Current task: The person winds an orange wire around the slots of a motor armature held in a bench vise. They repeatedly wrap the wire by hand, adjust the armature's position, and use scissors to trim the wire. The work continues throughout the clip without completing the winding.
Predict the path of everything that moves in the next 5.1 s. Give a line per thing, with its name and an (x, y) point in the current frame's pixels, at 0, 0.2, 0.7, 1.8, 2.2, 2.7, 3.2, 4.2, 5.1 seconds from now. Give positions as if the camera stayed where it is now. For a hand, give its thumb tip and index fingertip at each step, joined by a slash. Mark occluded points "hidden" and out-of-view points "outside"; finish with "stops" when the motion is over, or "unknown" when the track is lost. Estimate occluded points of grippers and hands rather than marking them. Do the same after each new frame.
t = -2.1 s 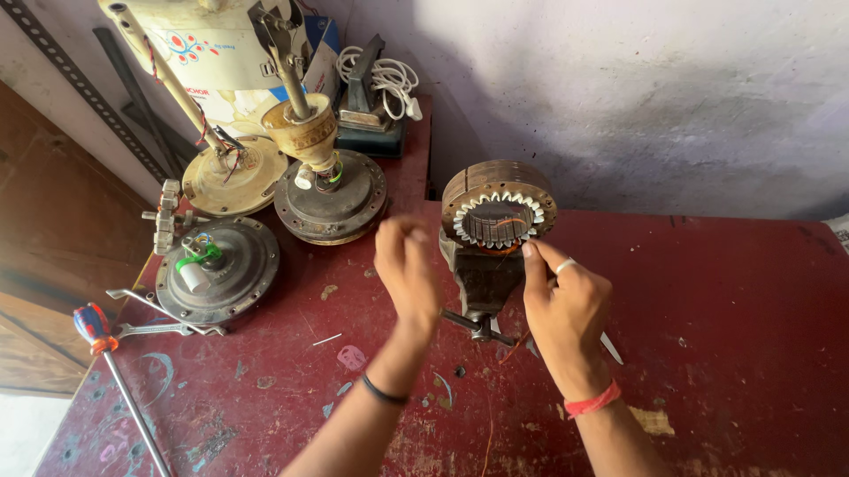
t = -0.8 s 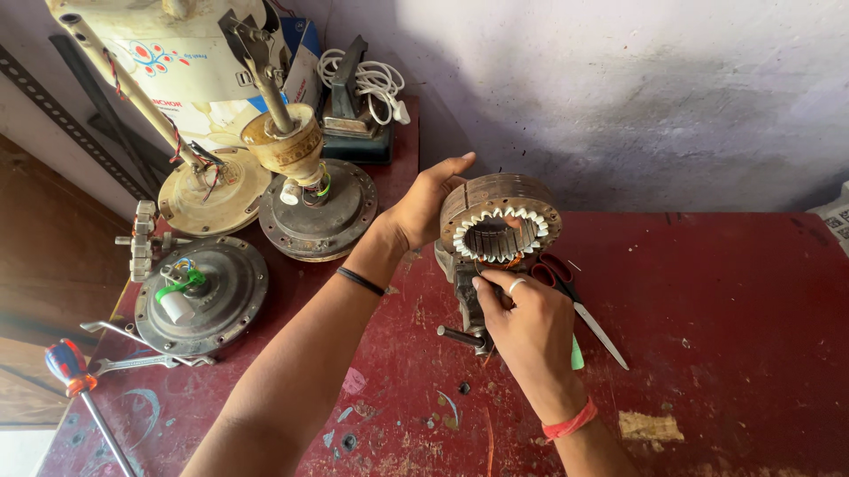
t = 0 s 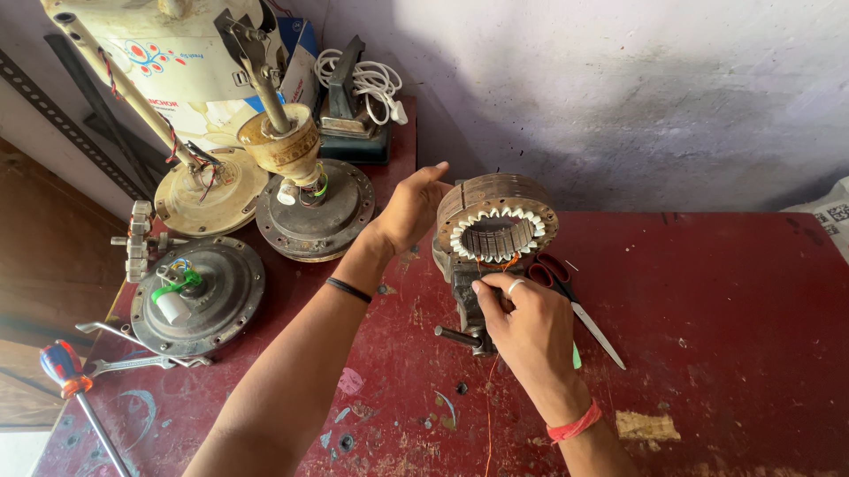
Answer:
orange copper wire: (488, 269) (498, 266) (492, 268) (509, 266) stops
left hand: (444, 166)/(481, 204) (441, 182)/(474, 204) (468, 274)/(475, 214) (490, 267)/(479, 209) (491, 267)/(488, 223) (487, 274)/(474, 198) (437, 180)/(480, 204) (482, 195)/(486, 194) (483, 276)/(481, 216)
right hand: (479, 286)/(484, 283) (481, 281)/(486, 274) (479, 280)/(489, 273) (517, 268)/(519, 272) (520, 279)/(522, 287) (518, 274)/(518, 291) (523, 277)/(522, 291) (522, 316)/(520, 324) (521, 299)/(520, 308)

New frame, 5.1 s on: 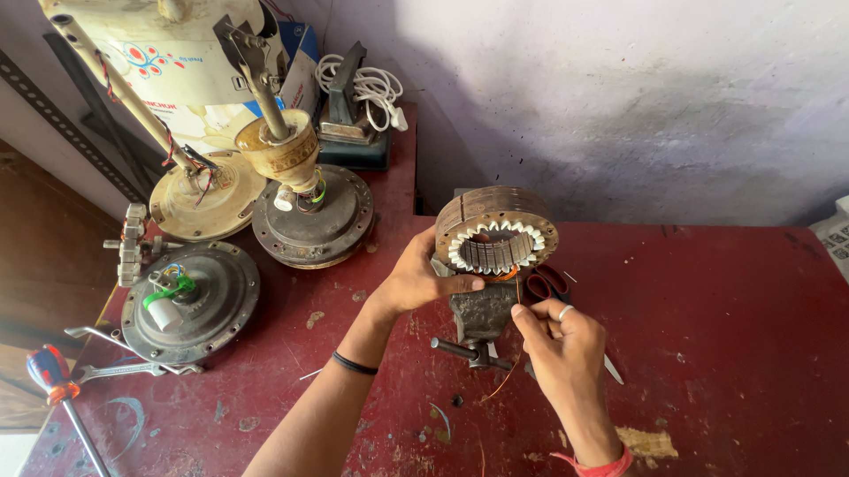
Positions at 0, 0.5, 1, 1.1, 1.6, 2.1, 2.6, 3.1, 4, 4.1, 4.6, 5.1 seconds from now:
orange copper wire: (515, 280) (511, 271) (498, 275) (499, 275) (508, 274) (516, 277) (512, 276) (518, 272) (509, 274) (510, 273) stops
right hand: (521, 310)/(520, 319) (502, 300)/(504, 281) (512, 279)/(510, 273) (512, 279)/(510, 274) (509, 289)/(518, 288) (523, 305)/(525, 314) (523, 286)/(558, 245) (508, 284)/(509, 223) (509, 285)/(501, 230) (512, 279)/(512, 223) (512, 281)/(540, 197) (510, 274)/(531, 188)

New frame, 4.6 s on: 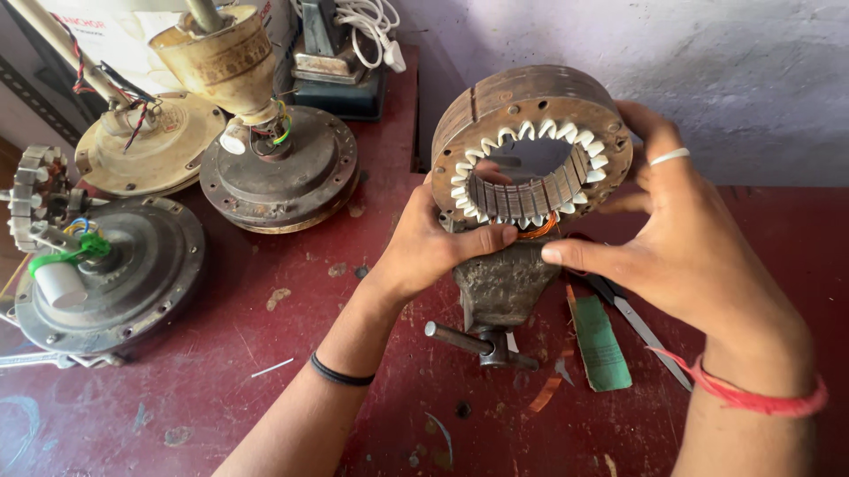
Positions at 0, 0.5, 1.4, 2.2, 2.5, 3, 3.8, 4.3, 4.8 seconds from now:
scissors with red and black handles: (618, 301) (618, 301) (617, 302) (610, 109) (616, 99) (623, 93) (619, 64) (581, 65) (583, 53)
left hand: (511, 238)/(504, 182) (507, 232)/(492, 157) (505, 240)/(498, 183) (506, 237)/(492, 156) (506, 239)/(493, 160) (505, 237)/(494, 150) (508, 241)/(500, 166) (505, 241)/(497, 170) (505, 240)/(498, 181)
right hand: (549, 246)/(602, 107) (547, 234)/(588, 93) (607, 303)/(619, 278) (608, 137)/(586, 132) (617, 131)/(591, 123) (635, 119)/(603, 105) (608, 88)/(594, 80) (576, 103)/(559, 81) (592, 83)/(567, 69)

